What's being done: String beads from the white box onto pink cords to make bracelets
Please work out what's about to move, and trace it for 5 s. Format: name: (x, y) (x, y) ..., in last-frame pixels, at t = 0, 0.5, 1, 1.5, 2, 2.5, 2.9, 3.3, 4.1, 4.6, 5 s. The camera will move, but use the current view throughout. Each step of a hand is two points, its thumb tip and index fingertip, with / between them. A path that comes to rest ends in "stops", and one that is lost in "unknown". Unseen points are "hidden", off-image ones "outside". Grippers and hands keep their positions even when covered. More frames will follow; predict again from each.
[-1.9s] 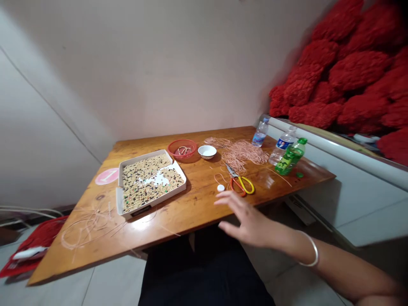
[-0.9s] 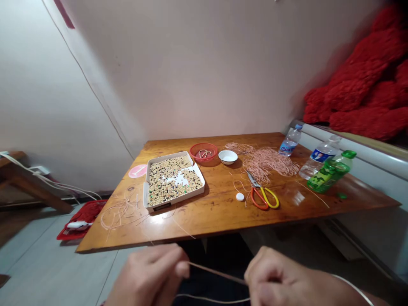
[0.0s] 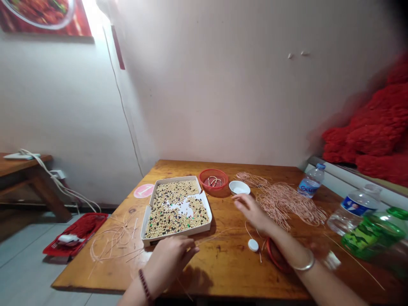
pink cord: (214, 236) (215, 204) (211, 208) (222, 232) (223, 239) (225, 239) (225, 237) (227, 237) stops
left hand: (197, 245)/(192, 256) (212, 201)/(206, 207) (215, 219)/(213, 220) (195, 203)/(193, 205) (205, 217)/(203, 209) (206, 212)/(204, 212) (211, 214)/(210, 213) (206, 211)/(206, 211) (206, 209)/(203, 212) (150, 208)/(143, 210) (142, 221)/(136, 224)
right hand: (238, 202)/(235, 200) (219, 196)/(219, 207) (213, 205)/(209, 209) (215, 203)/(218, 216) (217, 207)/(222, 216) (216, 205)/(217, 213) (217, 206)/(215, 214) (225, 203)/(222, 209) (223, 208)/(225, 212) (222, 209)/(221, 215) (222, 208)/(220, 214)

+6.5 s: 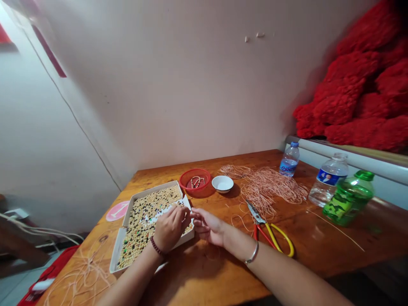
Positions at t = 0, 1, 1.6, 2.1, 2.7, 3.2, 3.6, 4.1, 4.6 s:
pink cord: (193, 217) (211, 248) stops
left hand: (189, 210)/(188, 212) (187, 220)/(184, 216) (184, 203)/(189, 208) (188, 206)/(187, 214) (191, 210)/(186, 217) (187, 209)/(183, 213) (191, 226)/(191, 218) (192, 222)/(191, 222) (191, 217)/(189, 218)
right hand: (194, 208)/(194, 216) (193, 211)/(194, 214) (193, 216)/(195, 220) (193, 217)/(195, 221) (195, 217)/(198, 222) (199, 215)/(200, 219) (197, 210)/(197, 212) (198, 209)/(202, 215) (194, 216)/(204, 222)

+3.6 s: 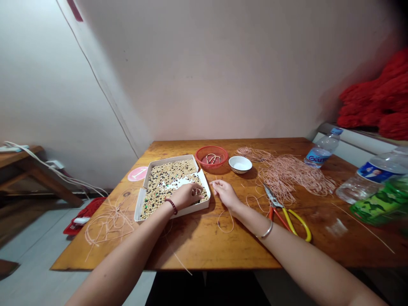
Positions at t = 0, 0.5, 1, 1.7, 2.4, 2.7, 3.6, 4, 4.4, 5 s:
left hand: (203, 197)/(202, 190) (205, 193)/(203, 194) (204, 189)/(202, 189) (206, 190)/(202, 189) (206, 189)/(202, 189) (205, 189)/(202, 189) stops
right hand: (212, 183)/(211, 185) (213, 182)/(216, 188) (207, 188)/(217, 195) stops

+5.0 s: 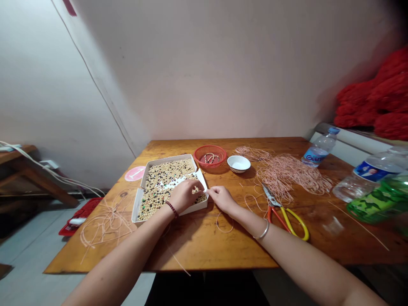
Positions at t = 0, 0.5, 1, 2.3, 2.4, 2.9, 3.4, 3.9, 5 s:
left hand: (201, 192)/(202, 191) (201, 192)/(202, 191) (202, 193)/(204, 190) (201, 191)/(202, 186) (201, 190)/(202, 186) (202, 189)/(201, 186) (202, 187)/(202, 183) stops

